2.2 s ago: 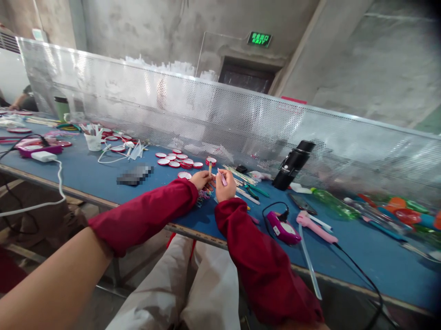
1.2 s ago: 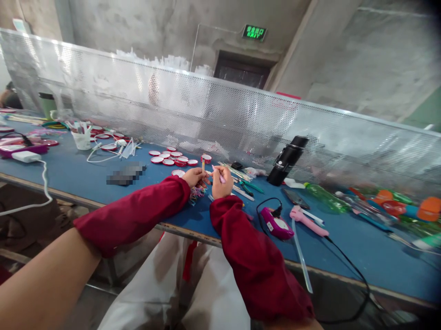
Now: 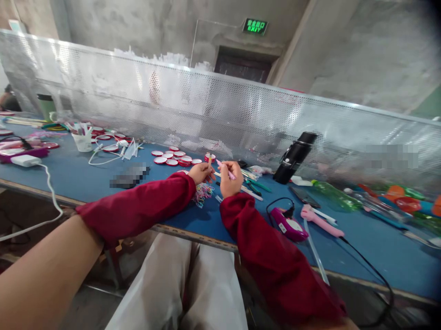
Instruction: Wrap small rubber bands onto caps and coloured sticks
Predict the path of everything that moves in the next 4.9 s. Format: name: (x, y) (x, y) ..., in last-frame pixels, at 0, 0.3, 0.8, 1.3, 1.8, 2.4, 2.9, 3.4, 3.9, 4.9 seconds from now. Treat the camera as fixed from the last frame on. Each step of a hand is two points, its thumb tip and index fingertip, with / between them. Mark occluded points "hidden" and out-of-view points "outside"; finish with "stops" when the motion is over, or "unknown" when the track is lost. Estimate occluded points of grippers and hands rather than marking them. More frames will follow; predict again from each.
pink pen-shaped tool: (228, 171) (231, 162) (223, 169) (218, 173) stops
right hand: (225, 164)/(222, 164) (226, 158)/(223, 156) (219, 165)/(218, 161) (214, 170)/(213, 168) stops

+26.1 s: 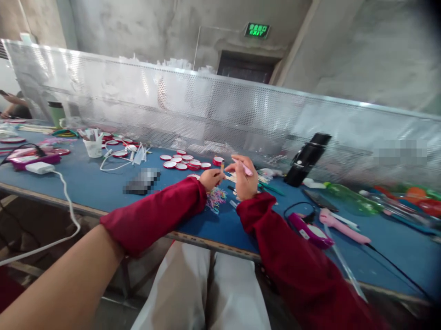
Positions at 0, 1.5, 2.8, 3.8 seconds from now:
pink pen-shaped tool: (245, 168) (235, 176) (235, 176) hidden
right hand: (237, 162)/(231, 158) (232, 172)/(231, 173) (231, 174)/(230, 175) (229, 176)/(227, 176)

